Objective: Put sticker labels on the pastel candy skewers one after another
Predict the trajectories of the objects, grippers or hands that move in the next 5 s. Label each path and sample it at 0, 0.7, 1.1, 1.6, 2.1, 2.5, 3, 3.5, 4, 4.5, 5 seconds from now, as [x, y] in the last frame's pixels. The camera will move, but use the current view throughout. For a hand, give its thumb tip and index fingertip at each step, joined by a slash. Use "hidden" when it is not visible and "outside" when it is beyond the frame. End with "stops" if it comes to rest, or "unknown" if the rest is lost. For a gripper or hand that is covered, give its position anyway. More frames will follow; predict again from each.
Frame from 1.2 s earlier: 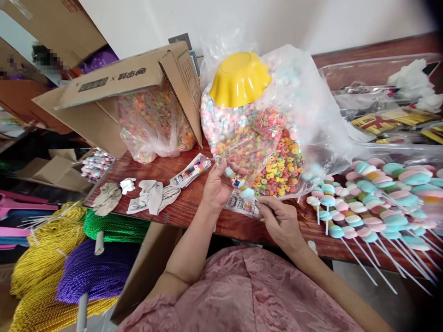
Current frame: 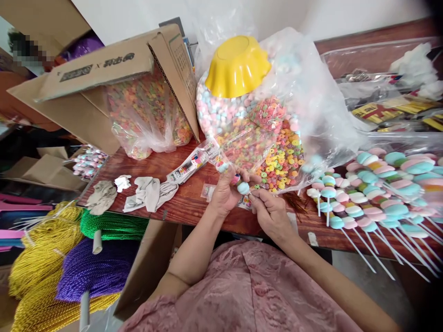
pastel candy skewer: [239, 184] [236, 191] [237, 191] [234, 187] [237, 189] [231, 194] [234, 189] [230, 189] [231, 189] [221, 185] [220, 185]
clear printed candy wrapper: [221, 163] [220, 168] [220, 170] [220, 175] [221, 178] [219, 180] [220, 177] [216, 179] [221, 183] [213, 180] [213, 181]
left hand: [235, 163]/[239, 176] [225, 161]/[230, 182] [218, 167]/[233, 186] [208, 155]/[217, 166] [209, 159]/[221, 171] [208, 159]/[219, 172] [218, 165]/[231, 174] [218, 164]/[223, 179] [227, 170]/[231, 184] [223, 169]/[227, 185] [219, 172]/[231, 184]
right hand: [251, 197]/[251, 206] [245, 201]/[250, 215] [245, 202]/[245, 209] [250, 202]/[249, 211] [255, 203]/[250, 204] [250, 208]/[248, 215] [246, 199]/[247, 210] [247, 195]/[248, 206] [252, 196]/[247, 199] [250, 200]/[247, 206] [248, 198]/[247, 204]

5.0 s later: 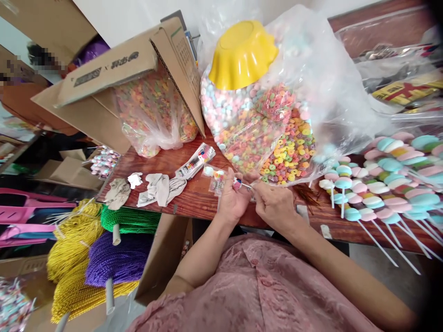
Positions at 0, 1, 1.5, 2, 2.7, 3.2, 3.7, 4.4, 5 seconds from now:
pastel candy skewer: [227, 179] [242, 195] [247, 196] [247, 199] [248, 202] [252, 212] [252, 212] [252, 207] [260, 226]
clear printed candy wrapper: [220, 174] [237, 197] [245, 198] [244, 211] [246, 206] [250, 216] [249, 214] [252, 212] [259, 230]
left hand: [226, 165]/[238, 177] [247, 198]/[245, 197] [256, 203]/[256, 196] [255, 199]/[257, 192] [254, 213]/[255, 200] [269, 241]/[257, 226] [272, 223]/[266, 219] [255, 212]/[256, 214] [259, 217]/[259, 223]
right hand: [256, 190]/[256, 197] [279, 191]/[275, 196] [269, 181]/[265, 185] [264, 197]/[252, 197] [273, 189]/[263, 182] [259, 197]/[260, 203] [260, 208]/[262, 210] [270, 203]/[265, 208] [274, 212]/[264, 214]

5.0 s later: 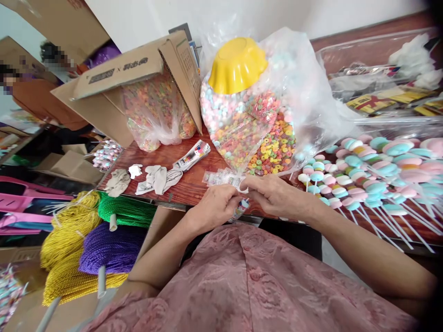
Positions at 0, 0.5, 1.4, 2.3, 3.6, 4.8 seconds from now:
pastel candy skewer: [241, 205] [229, 197] [226, 185] [229, 187] [230, 196] [231, 209]
clear printed candy wrapper: [239, 208] [228, 200] [225, 187] [228, 190] [227, 201] [229, 211]
left hand: [240, 198]/[241, 203] [232, 190]/[231, 198] [231, 178]/[233, 180] [235, 177]/[238, 179] [241, 186]/[236, 199] [236, 205]/[233, 215]
right hand: [252, 193]/[244, 195] [242, 192]/[240, 194] [245, 174]/[241, 171] [236, 192]/[234, 194] [238, 184]/[242, 191] [243, 205]/[236, 201]

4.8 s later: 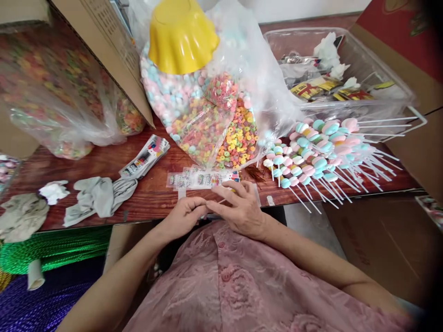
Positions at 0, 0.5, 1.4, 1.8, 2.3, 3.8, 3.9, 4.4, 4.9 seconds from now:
pastel candy skewer: [205, 214] [211, 211] [213, 197] [214, 183] [207, 189] [204, 193] [204, 193] [214, 194] [214, 230]
clear printed candy wrapper: [204, 217] [207, 210] [212, 200] [213, 186] [206, 197] [203, 199] [203, 198] [214, 197] [207, 233]
gold twist tie: hidden hidden [252, 176] [224, 172] [219, 177] [211, 180] [210, 181] [223, 183] [230, 223]
left hand: [210, 208]/[208, 219] [209, 211]/[210, 220] [218, 190]/[219, 193] [218, 172]/[221, 176] [210, 172]/[212, 175] [209, 181]/[209, 182] [210, 181]/[209, 181] [222, 186]/[220, 190] [229, 227]/[230, 222]
right hand: [217, 207]/[209, 204] [234, 195]/[233, 199] [255, 186]/[252, 190] [231, 176]/[230, 182] [224, 180]/[225, 188] [215, 181]/[208, 159] [215, 183]/[211, 155] [220, 191]/[223, 191] [241, 225]/[231, 227]

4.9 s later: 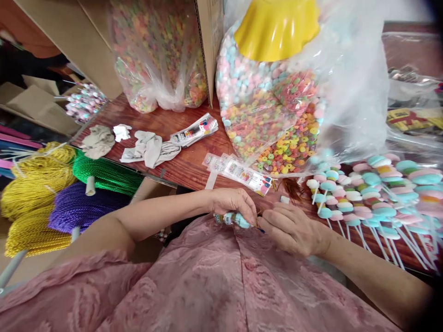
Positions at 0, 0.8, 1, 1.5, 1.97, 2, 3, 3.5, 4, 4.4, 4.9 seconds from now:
pastel candy skewer: [239, 220] [250, 196] [271, 184] [225, 181] [147, 222] [146, 222] hidden hidden hidden hidden hidden
clear printed candy wrapper: [232, 219] [246, 190] [268, 189] [224, 185] [144, 223] [143, 222] hidden hidden hidden hidden hidden
gold twist tie: [258, 221] [262, 214] [273, 169] [197, 202] [155, 220] [154, 220] hidden hidden hidden hidden hidden
pastel candy skewer with pink tip: hidden hidden hidden hidden hidden hidden hidden [347, 177] [321, 179] [300, 180] [271, 179]
left hand: [256, 225]/[256, 221] [250, 206]/[249, 200] [263, 210]/[265, 223] [237, 205]/[240, 181] [140, 218]/[146, 215] [146, 214]/[152, 210] [246, 178]/[247, 181] [248, 180]/[247, 183] [245, 180]/[244, 184] [244, 177]/[240, 179] [249, 181]/[245, 179]
right hand: [270, 229]/[257, 226] [273, 210]/[265, 215] [279, 177]/[276, 184] [230, 179]/[228, 183] [181, 208]/[175, 206] [189, 198]/[183, 198] [307, 203]/[293, 197] [351, 190]/[340, 185] unknown

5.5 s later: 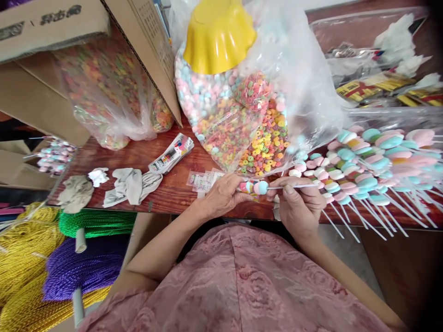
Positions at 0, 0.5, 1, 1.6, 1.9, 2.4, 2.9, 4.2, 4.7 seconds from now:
pastel candy skewer with pink tip: [251, 187] [243, 190] [245, 193] [240, 189] [238, 187] [233, 203] [220, 228] [227, 203] [235, 211]
clear printed candy wrapper: [239, 187] [241, 192] [246, 199] [238, 194] [237, 192] [230, 211] [215, 234] [224, 212] [229, 217]
gold twist tie: hidden hidden hidden hidden hidden hidden hidden [271, 206] [252, 199]
left hand: [253, 201]/[247, 188] [259, 201]/[245, 197] [249, 185]/[249, 196] [248, 176]/[239, 181] [244, 173]/[240, 173] [246, 185]/[239, 194] [242, 222]/[233, 229] [236, 190]/[234, 193] [251, 206]/[245, 208]
right hand: [285, 188]/[282, 188] [252, 189]/[251, 190] [257, 179]/[259, 181] [246, 180]/[250, 179] [236, 189]/[239, 188] [241, 178]/[240, 182] [243, 213]/[234, 216] [280, 201]/[277, 204] [247, 205]/[253, 198]

